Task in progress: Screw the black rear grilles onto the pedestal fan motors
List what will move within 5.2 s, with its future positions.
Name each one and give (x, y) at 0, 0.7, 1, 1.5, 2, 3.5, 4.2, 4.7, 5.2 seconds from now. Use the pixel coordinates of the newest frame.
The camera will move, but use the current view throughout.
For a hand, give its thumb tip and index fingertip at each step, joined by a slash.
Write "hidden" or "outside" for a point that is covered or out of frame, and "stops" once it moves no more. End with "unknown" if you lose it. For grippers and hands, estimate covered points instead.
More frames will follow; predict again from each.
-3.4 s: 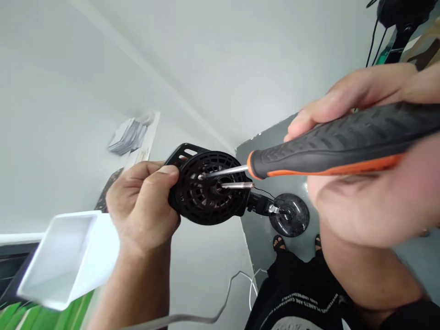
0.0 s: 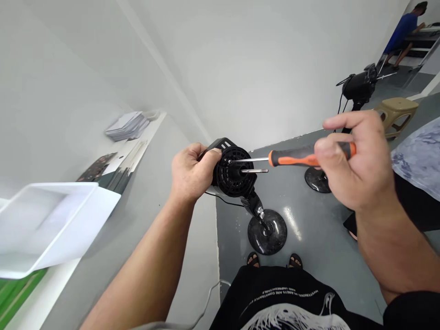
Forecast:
left hand: (217, 153)/(210, 161) (216, 153)/(209, 160) (217, 153)/(210, 159) (216, 153)/(210, 158) (215, 153)/(209, 158) (207, 154)/(199, 160) (210, 154)/(205, 158) stops
right hand: (310, 154)/(320, 133) (306, 162)/(318, 132) (312, 144)/(329, 128) (308, 164)/(323, 135) (307, 154)/(330, 128) (283, 178)/(298, 127) (302, 165)/(319, 141) (307, 160)/(332, 126) (300, 162)/(310, 132)

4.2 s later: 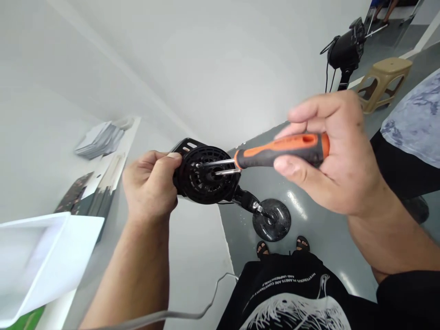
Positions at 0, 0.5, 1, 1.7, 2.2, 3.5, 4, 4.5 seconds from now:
orange and black screwdriver: (265, 155) (261, 156) (258, 143) (259, 149) (259, 147) (254, 147) (255, 147) (257, 149)
right hand: (276, 158)/(293, 124) (277, 153)/(306, 100) (272, 156)/(279, 113) (270, 161)/(274, 123) (270, 164)/(280, 114) (270, 164)/(275, 108) (270, 165)/(270, 126) (274, 156)/(274, 136)

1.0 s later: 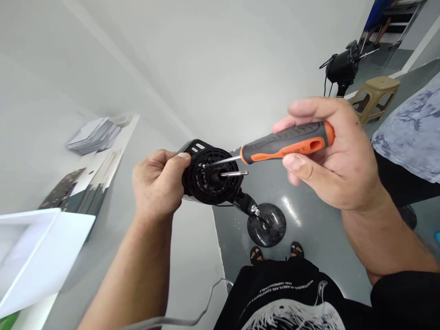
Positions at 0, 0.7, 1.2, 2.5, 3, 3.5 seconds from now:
right hand: (281, 160)/(289, 122) (279, 165)/(284, 131) (278, 168)/(290, 124) (278, 168)/(287, 118) (278, 169)/(282, 134) (281, 161)/(283, 143)

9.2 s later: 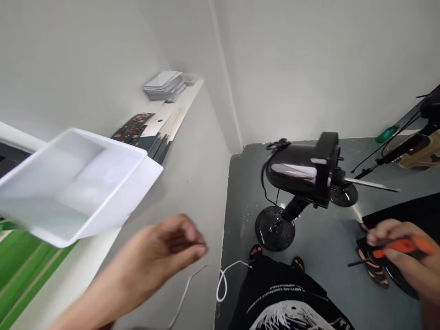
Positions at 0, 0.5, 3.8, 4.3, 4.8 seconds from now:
orange and black screwdriver: (395, 248) (351, 279) outside outside (439, 234)
small silver screw: hidden hidden (349, 242) (393, 213) (398, 197)
left hand: (202, 246)/(183, 244) (351, 290)/(320, 263) (321, 210)/(306, 213) (292, 144)/(284, 158) unknown
right hand: (376, 234)/(384, 245) (333, 293)/(341, 279) outside outside (435, 243)/outside

